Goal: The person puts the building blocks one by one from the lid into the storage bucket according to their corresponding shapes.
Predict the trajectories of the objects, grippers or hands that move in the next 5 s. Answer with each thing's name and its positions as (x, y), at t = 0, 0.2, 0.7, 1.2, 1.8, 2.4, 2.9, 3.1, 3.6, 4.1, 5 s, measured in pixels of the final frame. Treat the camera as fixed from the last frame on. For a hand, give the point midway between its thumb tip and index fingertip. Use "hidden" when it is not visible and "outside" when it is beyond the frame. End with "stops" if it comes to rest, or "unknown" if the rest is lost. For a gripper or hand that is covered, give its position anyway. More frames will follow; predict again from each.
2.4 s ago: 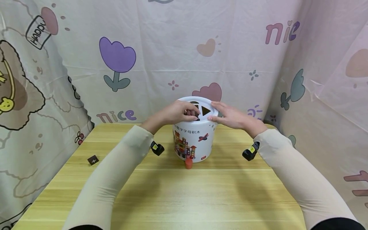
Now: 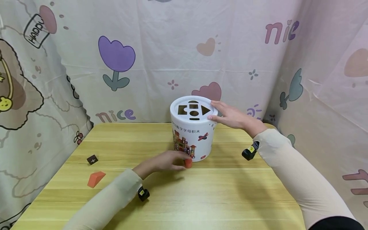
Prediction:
orange-red cylinder block: (188, 163) (188, 163) (189, 165) (188, 168) (189, 164) (189, 144) (190, 125) (191, 118) (192, 109) (194, 109) hidden
left hand: (185, 166) (185, 167) (185, 169) (185, 171) (188, 166) (187, 146) (188, 125) (189, 118) (190, 108) (193, 108) (191, 111)

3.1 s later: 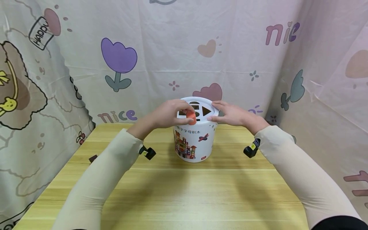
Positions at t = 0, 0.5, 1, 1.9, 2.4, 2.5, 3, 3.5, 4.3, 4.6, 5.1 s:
orange-red cylinder block: (191, 118) (193, 110) (194, 110) hidden hidden hidden hidden hidden hidden hidden hidden
left hand: (190, 118) (191, 109) (194, 109) (192, 111) (177, 113) (172, 113) (146, 121) (124, 139) (105, 167) (100, 172) (95, 179)

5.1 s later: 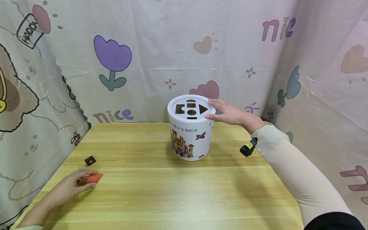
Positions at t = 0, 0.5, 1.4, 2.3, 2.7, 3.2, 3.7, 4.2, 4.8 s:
orange-red triangle block: (94, 179) (95, 178) (104, 169) (130, 137) (143, 126) (163, 111) (178, 101) (193, 99) (203, 104)
left hand: (91, 180) (91, 181) (103, 172) (128, 140) (142, 128) (161, 113) (179, 102) (193, 100) (204, 106)

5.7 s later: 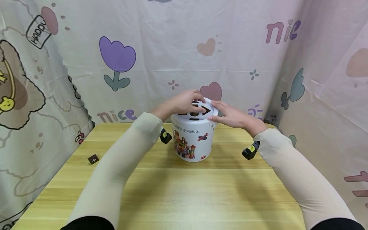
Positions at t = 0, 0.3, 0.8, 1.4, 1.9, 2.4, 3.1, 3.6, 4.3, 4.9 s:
dark brown block with a plus sign: (93, 159) (93, 159) (93, 159) (93, 159) (93, 159) (93, 159) (93, 159) (92, 158) (102, 148) (121, 129)
left hand: (202, 107) (190, 106) (166, 107) (132, 115) (109, 129) (96, 144) (92, 154) (92, 157) (101, 145) (120, 127)

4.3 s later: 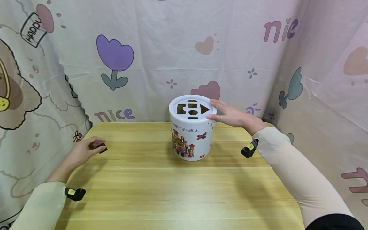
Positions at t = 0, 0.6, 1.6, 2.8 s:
dark brown block with a plus sign: (101, 148) (120, 128) (162, 106) (194, 114)
left hand: (99, 145) (118, 127) (162, 106) (195, 112)

